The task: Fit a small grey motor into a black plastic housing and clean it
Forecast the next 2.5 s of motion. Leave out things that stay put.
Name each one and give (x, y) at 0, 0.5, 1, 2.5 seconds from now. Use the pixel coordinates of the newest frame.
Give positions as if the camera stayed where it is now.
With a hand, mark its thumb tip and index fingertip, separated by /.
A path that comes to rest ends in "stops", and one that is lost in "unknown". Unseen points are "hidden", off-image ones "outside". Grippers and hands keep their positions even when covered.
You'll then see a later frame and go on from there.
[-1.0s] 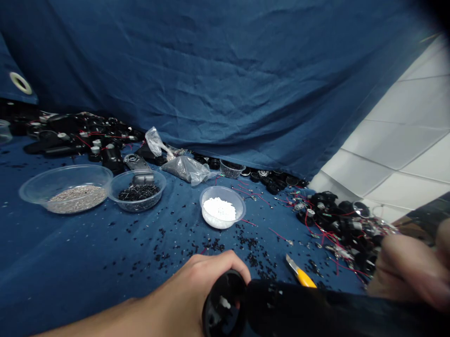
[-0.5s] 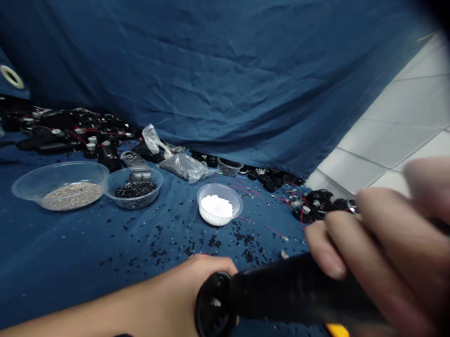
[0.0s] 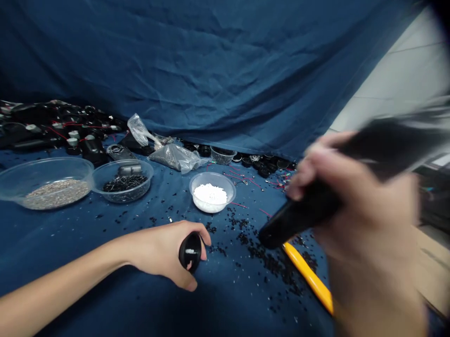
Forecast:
black electric screwdriver: (348, 178) (262, 194) (258, 196) (295, 184)
left hand: (195, 290)/(208, 251) (194, 285)/(210, 247) (197, 281)/(211, 245) (208, 302)/(224, 260)
right hand: (292, 153)/(303, 162) (237, 165)/(245, 172) (231, 167)/(240, 173) (279, 149)/(287, 173)

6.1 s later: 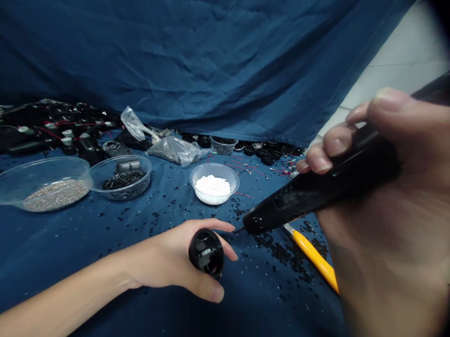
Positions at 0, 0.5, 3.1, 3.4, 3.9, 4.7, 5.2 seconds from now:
black cylindrical plastic housing: (207, 253) (206, 253) (213, 269) (209, 265) (209, 265) (210, 265) (201, 237)
black electric screwdriver: (345, 170) (342, 171) hidden hidden hidden (353, 194) hidden
left hand: (222, 305)/(233, 229) (224, 305)/(233, 231) (240, 325)/(243, 256) (235, 306)/(237, 250) (232, 305)/(232, 251) (225, 299)/(234, 270) (216, 277)/(222, 232)

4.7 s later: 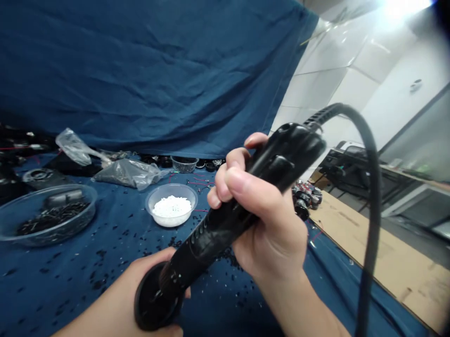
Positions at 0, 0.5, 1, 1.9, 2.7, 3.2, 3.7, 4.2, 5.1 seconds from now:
black cylindrical plastic housing: (156, 298) (148, 269) (145, 257) hidden (152, 295) (149, 304) (149, 302) (155, 289) (154, 293)
black electric screwdriver: (239, 208) (333, 198) (196, 312) (221, 257) stops
yellow utility knife: (270, 266) (270, 266) (270, 266) (242, 247) (202, 292) (204, 296) (203, 296) (204, 287) (204, 291)
left hand: (171, 329)/(182, 295) (162, 308)/(172, 257) (169, 274)/(167, 235) unknown
right hand: (221, 170)/(250, 143) (315, 157)/(356, 143) outside (277, 257)/(280, 246) (189, 297)/(198, 284) (185, 299)/(201, 288) (185, 299)/(203, 290) (189, 293)/(201, 283) (188, 296)/(205, 292)

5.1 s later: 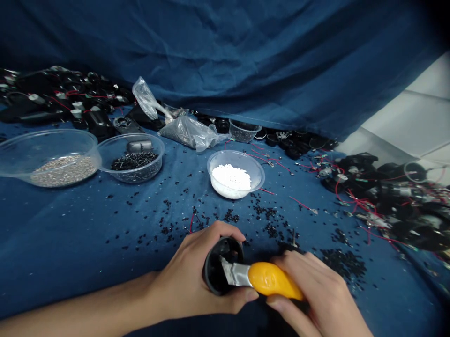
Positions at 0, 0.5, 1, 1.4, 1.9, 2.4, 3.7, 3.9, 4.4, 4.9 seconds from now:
black cylindrical plastic housing: (223, 266) (223, 260) (219, 251) (222, 262) (221, 263) (222, 263) (221, 266) (222, 268) (221, 270) (222, 271)
yellow utility knife: (267, 279) (266, 275) (268, 267) (266, 278) (264, 278) (264, 279) (265, 277) (266, 282) (266, 284) (267, 287)
left hand: (246, 295)/(243, 243) (248, 284)/(241, 241) (244, 270)/(240, 238) (252, 297)/(243, 240) (250, 294)/(247, 244) (253, 291)/(248, 246) (249, 284)/(247, 251) (248, 289)/(247, 251) (248, 293)/(245, 254) (254, 299)/(245, 256)
right hand: (266, 291)/(279, 289) (266, 288)/(279, 289) (269, 280)/(280, 284) (265, 283)/(277, 292) (263, 288)/(277, 291) (265, 293)/(278, 294) (269, 295)/(281, 297) (268, 297)/(279, 296) (268, 300)/(280, 298) (271, 300)/(281, 300)

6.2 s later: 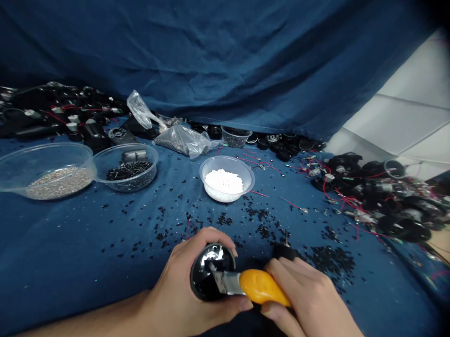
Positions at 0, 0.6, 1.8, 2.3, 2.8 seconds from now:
black cylindrical plastic housing: (212, 272) (213, 266) (213, 274) (216, 264) (218, 263)
yellow utility knife: (257, 286) (256, 283) (258, 290) (317, 235) (319, 253)
left hand: (243, 297)/(233, 255) (244, 293)/(234, 251) (248, 313)/(232, 253) (236, 292)/(231, 230) (227, 288)/(234, 237)
right hand: (257, 294)/(272, 298) (257, 298)/(271, 300) (259, 303)/(274, 306) (317, 224)/(298, 223) (318, 224)/(300, 251)

